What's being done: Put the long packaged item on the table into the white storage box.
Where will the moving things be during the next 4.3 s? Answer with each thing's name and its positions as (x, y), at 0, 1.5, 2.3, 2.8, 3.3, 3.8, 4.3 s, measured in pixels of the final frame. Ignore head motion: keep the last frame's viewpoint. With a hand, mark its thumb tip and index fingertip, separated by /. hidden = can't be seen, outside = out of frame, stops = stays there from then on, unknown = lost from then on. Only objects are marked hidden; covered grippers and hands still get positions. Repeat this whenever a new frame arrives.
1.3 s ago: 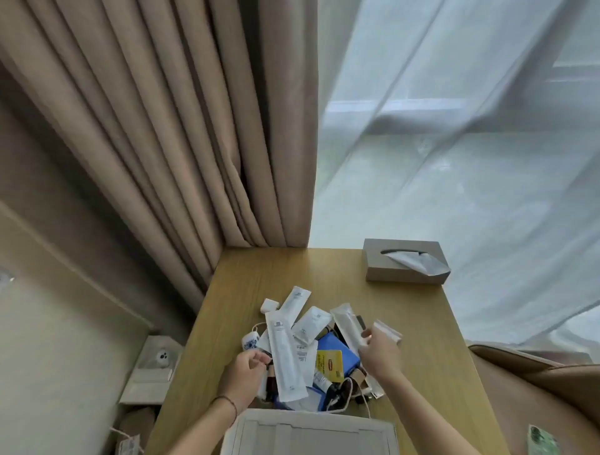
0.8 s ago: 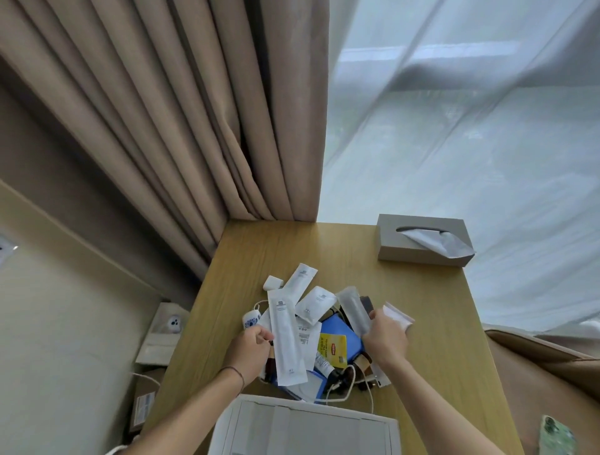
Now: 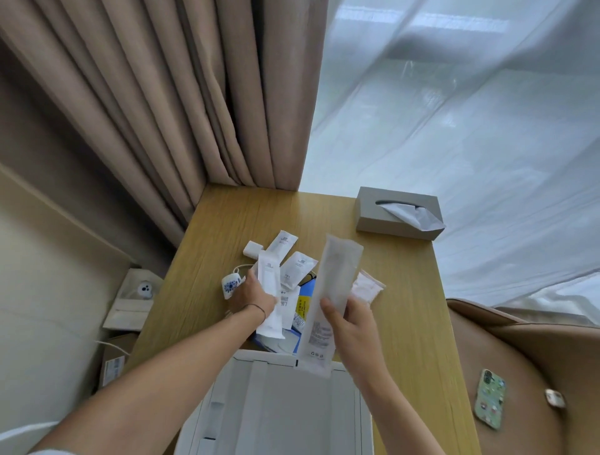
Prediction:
long translucent white packet: (330, 302) (272, 431) (273, 414) (273, 404) stops
long white packet with logo: (269, 293) (226, 390) (291, 417) (293, 421) (298, 425) stops
long white packet with logo: (279, 249) (279, 249) (279, 249) (279, 249) (279, 249) (279, 249) (271, 261)
small white sachet: (297, 267) (297, 267) (297, 267) (297, 267) (297, 267) (288, 269) (283, 272)
left hand: (276, 298)/(256, 276) (213, 397)/(221, 391) (289, 430)/(288, 426) (295, 429)/(280, 426) (254, 337)/(254, 342) (238, 286)/(243, 289) (251, 264)/(255, 255)
right hand: (323, 297)/(317, 305) (273, 418)/(277, 437) (323, 435)/(317, 439) (323, 408)/(316, 414) (303, 295)/(298, 300) (295, 287)/(288, 268) (296, 268)/(290, 267)

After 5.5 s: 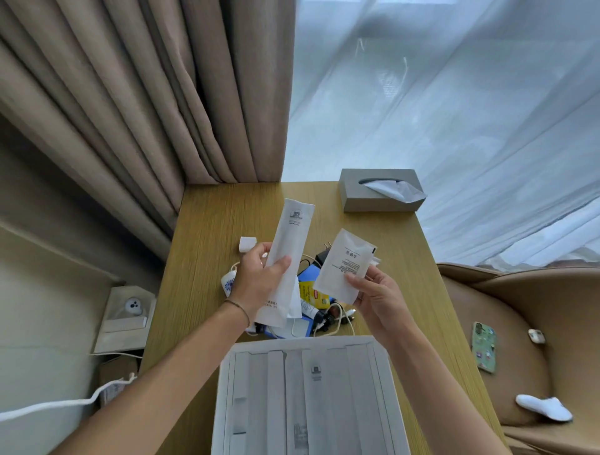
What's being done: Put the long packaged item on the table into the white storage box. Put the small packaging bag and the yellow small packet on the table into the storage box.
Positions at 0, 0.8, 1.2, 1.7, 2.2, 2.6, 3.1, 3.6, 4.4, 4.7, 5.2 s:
long white packet with logo: (285, 261) (313, 425) (328, 409) (338, 420) (341, 425) stops
small white sachet: (344, 265) (383, 338) (389, 352) (374, 365) (311, 381) (301, 379) stops
small white sachet: (294, 302) (294, 302) (294, 302) (294, 302) (294, 302) (294, 302) (294, 302) (291, 297) (292, 296) (307, 279) (298, 319)
left hand: (289, 257)/(282, 249) (332, 428)/(324, 405) (339, 416)/(330, 395) (341, 409)/(328, 409) (269, 390)/(277, 389) (252, 382)/(260, 371) (259, 333)/(266, 324) (292, 304)/(295, 273) (294, 286)/(285, 286) (305, 262)/(294, 268) (292, 294)/(291, 272)
right hand: (346, 277)/(341, 261) (391, 355)/(377, 331) (395, 366)/(387, 348) (385, 366)/(375, 360) (323, 381)/(313, 375) (309, 377)/(305, 372) (312, 368)/(323, 382) (324, 339)/(321, 352) (339, 296)/(333, 304) (365, 275)/(365, 279) (349, 271)/(374, 264)

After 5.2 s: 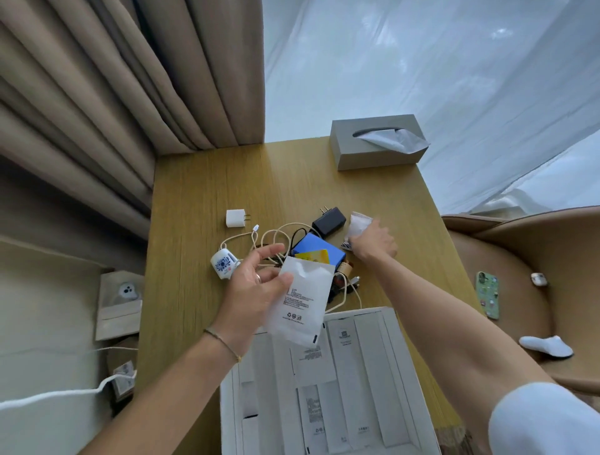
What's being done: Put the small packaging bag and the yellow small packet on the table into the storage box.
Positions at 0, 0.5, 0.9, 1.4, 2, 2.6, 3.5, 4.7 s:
small white sachet: (300, 300) (317, 365) (318, 400) (316, 409) (315, 408) (315, 415) stops
small clear bag with striped edge: (357, 230) (378, 234) (406, 290) (358, 366) (342, 360) (342, 353) stops
yellow Lipton tea packet: (313, 258) (313, 258) (313, 258) (313, 258) (313, 258) (308, 265) (334, 255) (350, 416)
small white tube with black cap: (308, 284) (308, 284) (308, 284) (308, 284) (308, 284) (308, 284) (299, 279) (296, 238)
left hand: (290, 274)/(286, 249) (311, 343)/(321, 324) (313, 388)/(320, 374) (309, 402)/(320, 380) (310, 408)/(312, 378) (276, 339)/(287, 323) (271, 271)/(281, 269) (299, 250)/(289, 234)
right hand: (350, 237)/(375, 226) (367, 243)/(381, 228) (399, 292)/(393, 275) (351, 353)/(358, 330) (344, 359)/(335, 355) (322, 261)/(309, 248) (336, 262)/(340, 244) (359, 395)/(343, 395)

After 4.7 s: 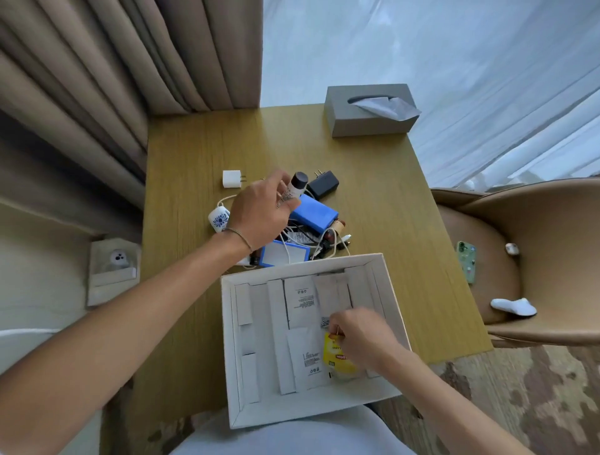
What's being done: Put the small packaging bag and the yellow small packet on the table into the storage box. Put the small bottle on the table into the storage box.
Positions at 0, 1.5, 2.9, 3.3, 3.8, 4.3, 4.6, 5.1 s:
small white tube with black cap: (294, 189) (323, 355) stops
small brown bottle: (334, 231) (334, 231) (338, 228) (341, 208) (284, 298) (256, 306) (256, 303) (263, 303)
small brown bottle: (257, 244) (257, 244) (256, 243) (259, 238) (263, 232) (217, 287) (239, 327) (254, 330)
left hand: (297, 199)/(288, 184) (338, 327)/(327, 316) (246, 238)/(248, 236) (259, 236)/(253, 227) (257, 232)/(255, 228) (215, 269)/(224, 269) (244, 324)/(241, 305) (269, 338)/(267, 324)
right hand: (348, 333)/(334, 334) (351, 304)/(346, 305) (341, 224)/(345, 227) (345, 223)/(331, 218) (284, 309)/(284, 314) (252, 309)/(262, 326) (250, 312)/(265, 310) (291, 301)/(291, 311)

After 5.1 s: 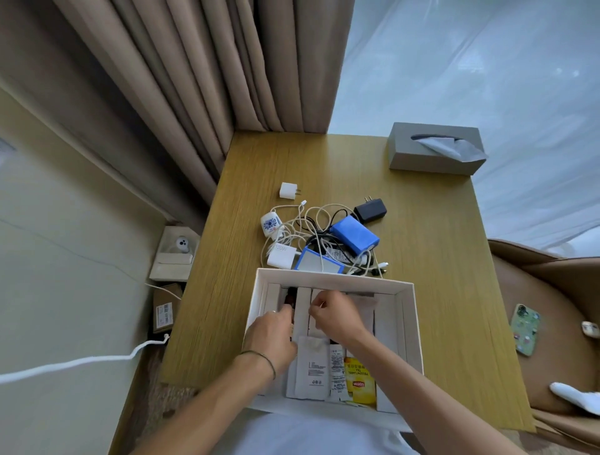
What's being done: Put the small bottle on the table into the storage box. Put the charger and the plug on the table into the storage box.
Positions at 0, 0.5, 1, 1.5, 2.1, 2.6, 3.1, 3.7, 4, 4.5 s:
small brown bottle: (276, 326) (288, 335) stops
white plug with blue pattern: (272, 224) (272, 224) (272, 224) (272, 224) (267, 224) (290, 201) (299, 220) (295, 225) (291, 267) (289, 350)
small white cube charger: (288, 190) (288, 190) (288, 190) (288, 190) (288, 190) (288, 190) (291, 191) (286, 197) (268, 229) (249, 301)
left hand: (287, 336)/(288, 324) (294, 345)/(291, 321) (308, 333)/(307, 327) (263, 243)/(267, 235) (232, 238)/(235, 235) (257, 201)/(262, 195) (285, 195)/(289, 181) (295, 202)/(285, 196) (276, 234)/(271, 220) (261, 305)/(249, 290)
right hand: (315, 309)/(313, 318) (321, 319)/(311, 325) (313, 299)/(303, 302) (281, 219)/(275, 226) (269, 229)/(275, 214) (280, 189)/(284, 193) (287, 202)/(289, 211) (276, 233)/(281, 220) (282, 266)/(277, 262) (286, 344)/(291, 344)

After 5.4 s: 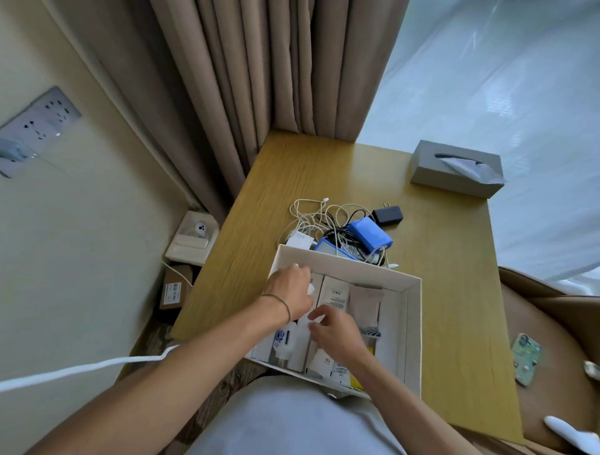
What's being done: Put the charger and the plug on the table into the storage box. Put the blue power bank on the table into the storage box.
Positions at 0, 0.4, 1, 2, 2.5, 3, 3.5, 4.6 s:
blue power bank with white label and black leads: (335, 250) (335, 250) (335, 250) (335, 250) (333, 253) (345, 225) (389, 230) (341, 286)
left hand: (307, 291)/(302, 279) (309, 287)/(306, 270) (323, 258)/(324, 255) (326, 228)/(325, 234) (342, 222)/(336, 232) (335, 183)/(333, 198) (351, 189)/(357, 213) (334, 291)/(336, 291)
right hand: (312, 323)/(308, 318) (336, 319)/(328, 318) (352, 251)/(344, 248) (354, 246)/(348, 246) (352, 245)/(347, 238) (338, 231)/(343, 202) (393, 201)/(385, 196) (351, 283)/(344, 297)

